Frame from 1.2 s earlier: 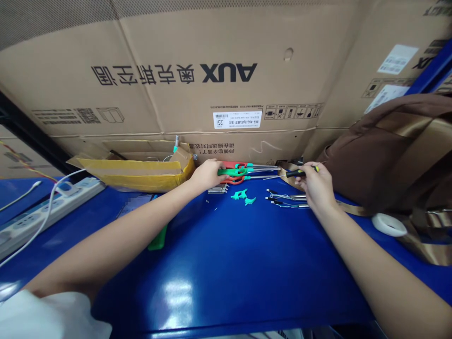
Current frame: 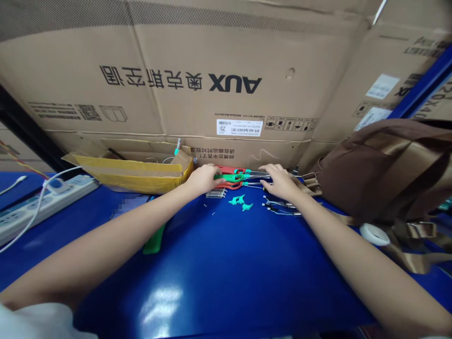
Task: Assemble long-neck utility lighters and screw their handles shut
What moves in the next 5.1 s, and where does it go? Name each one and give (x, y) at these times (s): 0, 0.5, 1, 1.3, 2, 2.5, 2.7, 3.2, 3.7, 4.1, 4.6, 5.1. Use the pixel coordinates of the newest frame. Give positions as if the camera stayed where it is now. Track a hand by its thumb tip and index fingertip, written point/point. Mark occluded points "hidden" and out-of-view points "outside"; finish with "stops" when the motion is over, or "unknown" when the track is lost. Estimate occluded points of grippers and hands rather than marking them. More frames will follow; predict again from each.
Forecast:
red handle shell half: hidden hidden hidden hidden (176, 215) (223, 238) (226, 238) (236, 237) (248, 250) (238, 259) (241, 260) (235, 258)
red handle shell half: hidden hidden hidden hidden (176, 218) (224, 241) (227, 241) (224, 245) (222, 235) (230, 230) (231, 223) (233, 223)
left hand: (224, 180)/(221, 174) (223, 179)/(220, 176) (223, 181)/(219, 173) (216, 182)/(215, 174) (168, 227)/(159, 222) (216, 247)/(215, 238) (227, 249)/(229, 234) (222, 249)/(225, 219) (218, 243)/(225, 227) (217, 238)/(226, 224) (197, 221)/(201, 216) (204, 223)/(204, 217)

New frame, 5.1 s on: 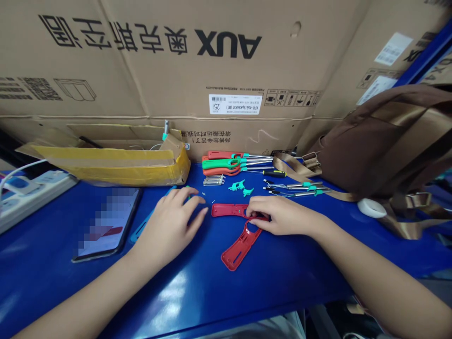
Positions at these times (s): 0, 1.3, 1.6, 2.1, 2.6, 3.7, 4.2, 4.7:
red handle shell half: (241, 245) (239, 234) (237, 235) (235, 236) (227, 241) (227, 241) (236, 236) (235, 235)
metal lighter neck with wires: hidden (276, 196) (262, 210) (259, 206) (240, 224) (241, 217) (257, 220) (268, 226)
left hand: (204, 212)/(204, 206) (226, 244)/(229, 230) (225, 243)/(225, 234) (229, 238)/(229, 228) (229, 223)/(231, 227) (233, 237)/(232, 229) (228, 236)/(228, 233) (226, 246)/(227, 237)
right hand: (254, 221)/(251, 222) (273, 200)/(273, 198) (257, 212)/(255, 212) (250, 210)/(252, 208) (234, 231)/(238, 226) (244, 220)/(240, 224) (259, 223)/(259, 223) (273, 228)/(273, 228)

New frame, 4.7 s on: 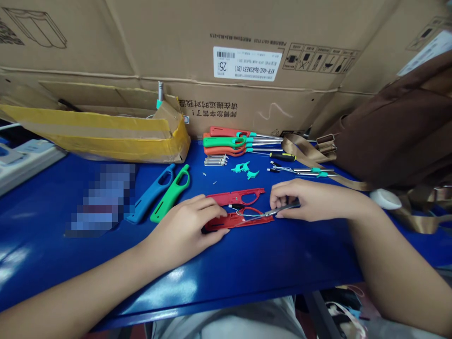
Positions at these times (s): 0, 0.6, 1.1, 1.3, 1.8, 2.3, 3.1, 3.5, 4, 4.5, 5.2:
red handle shell half: (237, 219) (235, 219) (234, 219) (232, 218) (233, 217) (229, 220) (230, 218) (228, 216) (230, 214) (226, 221) (223, 222)
teal plastic trigger: (252, 175) (252, 175) (252, 175) (252, 175) (252, 175) (252, 175) (253, 182) (246, 216) (242, 217) (239, 214) (238, 214)
left hand: (226, 229)/(227, 221) (226, 227)/(228, 211) (227, 227)/(227, 213) (227, 227)/(228, 214) (227, 226)/(230, 215) (224, 228)/(226, 220) (226, 224)/(228, 224) (227, 224)/(225, 226) (225, 220)/(225, 224) (226, 216)/(226, 219) (226, 221)/(231, 215)
right hand: (278, 215)/(278, 214) (275, 214)/(275, 217) (277, 210)/(276, 217) (277, 208)/(280, 217) (261, 215)/(268, 214) (257, 218)/(269, 217) (261, 186)/(262, 187) (256, 218)/(260, 221) (254, 219)/(255, 223) (249, 216)/(253, 223) (250, 216)/(254, 223)

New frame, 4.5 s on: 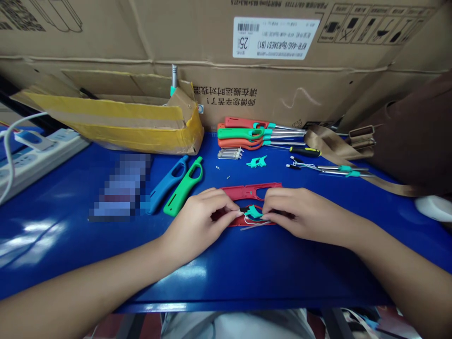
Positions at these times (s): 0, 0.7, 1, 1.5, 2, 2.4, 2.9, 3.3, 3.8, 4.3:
left hand: (239, 213)/(239, 217) (240, 219)/(245, 213) (239, 228)/(243, 215) (238, 223)/(245, 214) (238, 220)/(244, 213) (238, 220)/(244, 215) (238, 220)/(244, 210) (238, 221)/(245, 214) (236, 220)/(250, 204) (238, 221)/(252, 209)
right hand: (265, 216)/(269, 223) (266, 215)/(270, 223) (267, 212)/(269, 219) (267, 212)/(269, 217) (266, 211)/(268, 215) (265, 213)/(269, 219) (266, 215)/(268, 222) (263, 215)/(257, 217) (267, 217)/(260, 222) (268, 214)/(259, 221)

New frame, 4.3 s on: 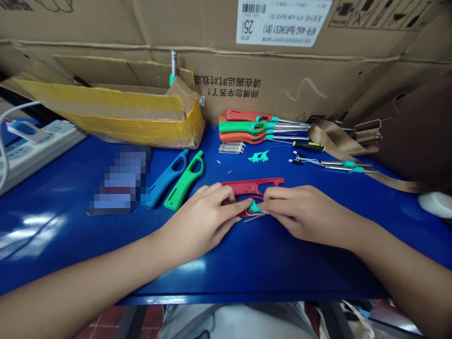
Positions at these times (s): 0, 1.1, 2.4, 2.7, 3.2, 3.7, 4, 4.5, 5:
left hand: (240, 216)/(255, 204) (239, 216)/(252, 212) (239, 216)/(251, 213) (239, 217)/(251, 213) (239, 220)/(256, 213) (239, 221)/(257, 214) (240, 222)/(257, 216) (240, 220)/(256, 214) (240, 221)/(257, 212)
right hand: (270, 209)/(260, 216) (275, 213)/(278, 217) stops

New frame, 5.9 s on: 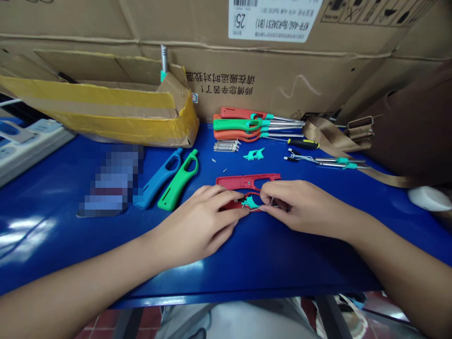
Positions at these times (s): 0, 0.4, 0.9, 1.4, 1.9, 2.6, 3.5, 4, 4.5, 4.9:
small clear gas cartridge: (226, 150) (226, 150) (226, 150) (224, 154) (230, 197) (236, 192) (237, 204) stops
left hand: (235, 221)/(254, 214) (234, 220)/(255, 214) (236, 214)/(244, 214) (233, 211)/(240, 209) (236, 205)/(238, 186) (235, 206)/(247, 196) (234, 210)/(244, 209) stops
right hand: (264, 206)/(273, 210) (262, 202)/(261, 196) (253, 169)/(245, 158) (232, 157)/(232, 155) (241, 196)/(232, 195) (260, 204)/(253, 199) (248, 205)/(251, 212) stops

